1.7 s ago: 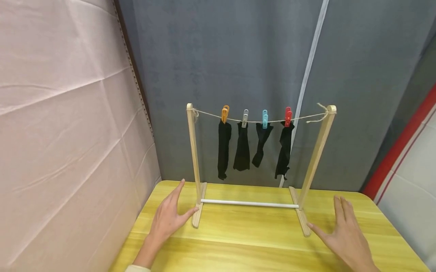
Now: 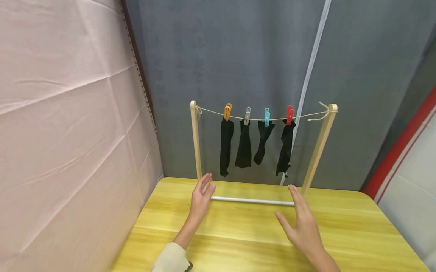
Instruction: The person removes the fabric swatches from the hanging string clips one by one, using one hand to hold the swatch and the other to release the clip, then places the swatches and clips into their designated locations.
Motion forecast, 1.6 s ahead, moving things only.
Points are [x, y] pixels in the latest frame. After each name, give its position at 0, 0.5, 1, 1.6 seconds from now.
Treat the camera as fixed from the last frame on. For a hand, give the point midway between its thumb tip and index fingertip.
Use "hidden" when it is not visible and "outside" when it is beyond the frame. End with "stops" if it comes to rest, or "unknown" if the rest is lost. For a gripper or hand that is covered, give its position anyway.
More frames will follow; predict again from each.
left hand: [211, 180] [218, 176] [224, 175] [224, 176]
right hand: [284, 203] [272, 195] [268, 182] [263, 160]

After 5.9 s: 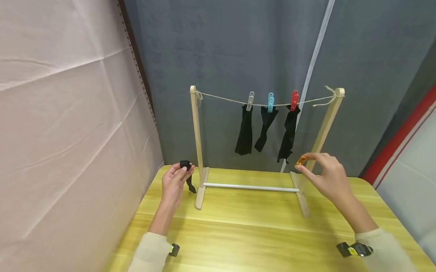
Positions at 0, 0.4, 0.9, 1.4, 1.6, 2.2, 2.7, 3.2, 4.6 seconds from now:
long narrow black fabric swatch: hidden [189, 184] [183, 201] [180, 208] [180, 211] [177, 217] stops
orange clothespin: hidden [310, 174] [322, 188] [327, 197] [330, 202] [333, 207] [333, 208] hidden hidden

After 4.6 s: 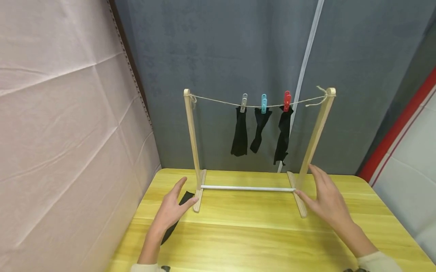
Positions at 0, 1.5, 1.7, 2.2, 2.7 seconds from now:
left hand: [190, 188] [231, 157] [235, 153] [242, 152] [245, 152]
right hand: [304, 180] [269, 160] [267, 157] [264, 147] [254, 128]

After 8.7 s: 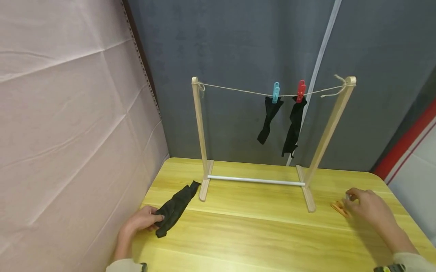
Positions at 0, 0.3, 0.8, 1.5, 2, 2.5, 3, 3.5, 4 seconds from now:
left hand: [161, 222] [157, 222] [157, 194] [178, 174] [202, 174] [216, 170] [234, 157] [250, 145] [258, 143]
right hand: [348, 198] [349, 201] [346, 205] [342, 207] [342, 195] [338, 189] [331, 178] [316, 163] [295, 139]

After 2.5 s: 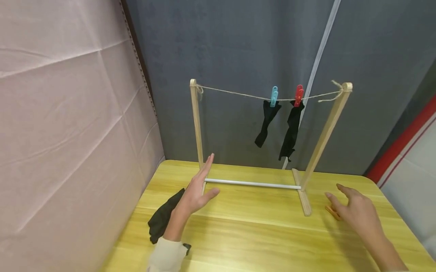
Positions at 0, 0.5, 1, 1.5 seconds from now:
left hand: [214, 173] [232, 160] [248, 148] [255, 146]
right hand: [334, 192] [327, 182] [313, 167] [293, 143]

